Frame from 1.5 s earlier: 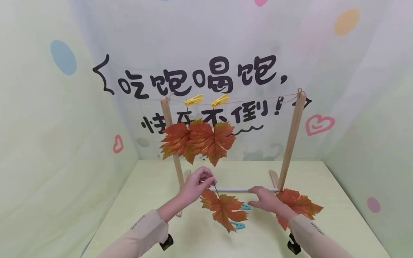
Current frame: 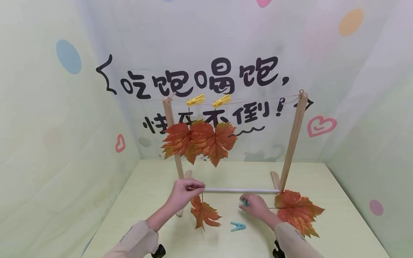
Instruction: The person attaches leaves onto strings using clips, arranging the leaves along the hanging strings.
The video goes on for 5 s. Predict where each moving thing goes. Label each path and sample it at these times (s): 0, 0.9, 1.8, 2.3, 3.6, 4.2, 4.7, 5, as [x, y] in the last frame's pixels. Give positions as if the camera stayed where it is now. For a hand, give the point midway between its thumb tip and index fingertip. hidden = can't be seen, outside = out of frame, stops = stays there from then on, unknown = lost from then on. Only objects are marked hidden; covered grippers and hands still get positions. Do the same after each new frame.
red-orange maple leaf: [204, 213] [222, 205] [237, 189] [240, 170] [246, 148] [243, 146] stops
blue clothespin: [245, 203] [256, 166] [258, 120] [260, 105] [255, 93] [253, 94] [250, 95] [249, 97]
left hand: [198, 187] [218, 179] [235, 156] [240, 137] [237, 111] stops
right hand: [233, 202] [245, 163] [251, 118] [253, 103] [250, 90] [251, 90] [248, 91] [246, 91]

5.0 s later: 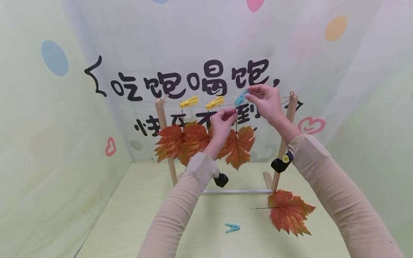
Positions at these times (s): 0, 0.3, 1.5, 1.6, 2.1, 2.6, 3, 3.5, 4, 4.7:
left hand: [230, 112] [230, 112] [229, 113] [229, 114] [228, 118] [232, 134] [240, 146] [246, 160] [246, 173] [244, 197]
right hand: [239, 93] [239, 94] [241, 94] [242, 94] [252, 97] [258, 124] [267, 144] [280, 163] [284, 173] [281, 187]

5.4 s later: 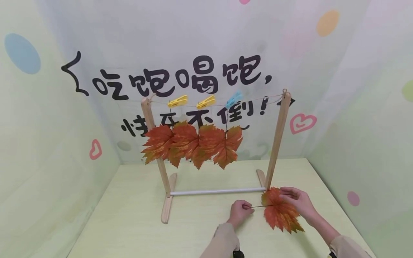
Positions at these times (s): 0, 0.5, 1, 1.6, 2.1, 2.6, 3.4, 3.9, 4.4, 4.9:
red-orange maple leaf: [281, 209] [281, 210] [278, 210] [270, 207] [260, 204] [233, 198] [198, 195] [189, 204] stops
left hand: [247, 207] [246, 207] [245, 202] [242, 189] [237, 180] [217, 173] [182, 173] [175, 180] stops
right hand: [272, 191] [273, 192] [273, 190] [270, 185] [264, 179] [255, 181] [221, 205] [214, 223] [213, 228] [213, 228]

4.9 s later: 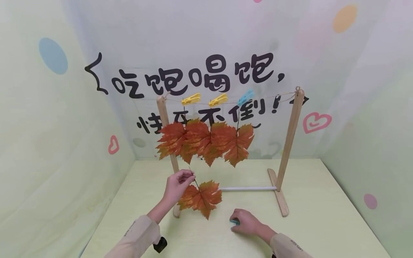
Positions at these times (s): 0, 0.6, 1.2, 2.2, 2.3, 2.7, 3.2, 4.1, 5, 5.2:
red-orange maple leaf: [201, 198] [208, 200] [219, 193] [249, 177] [250, 175] [254, 167] [261, 154] [264, 141] [268, 140] [269, 140]
blue clothespin: [235, 223] [245, 208] [259, 186] [272, 152] [274, 149] [278, 136] [281, 126] [283, 117] [284, 95] [285, 90]
left hand: [188, 176] [195, 175] [210, 170] [240, 149] [242, 147] [246, 137] [254, 124] [257, 108] [262, 107] [263, 108]
right hand: [223, 224] [231, 209] [245, 187] [261, 152] [263, 149] [268, 138] [271, 128] [274, 120] [279, 93] [280, 88]

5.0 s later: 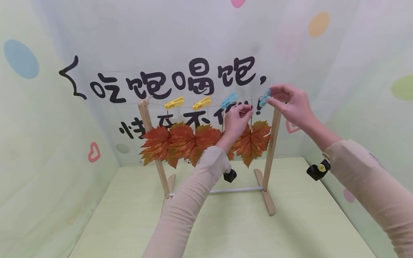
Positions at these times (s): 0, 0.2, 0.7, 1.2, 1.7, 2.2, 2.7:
blue clothespin: [265, 98] [265, 94] [261, 91] [259, 93] [256, 95] stops
right hand: [260, 96] [261, 90] [257, 88] [257, 89] stops

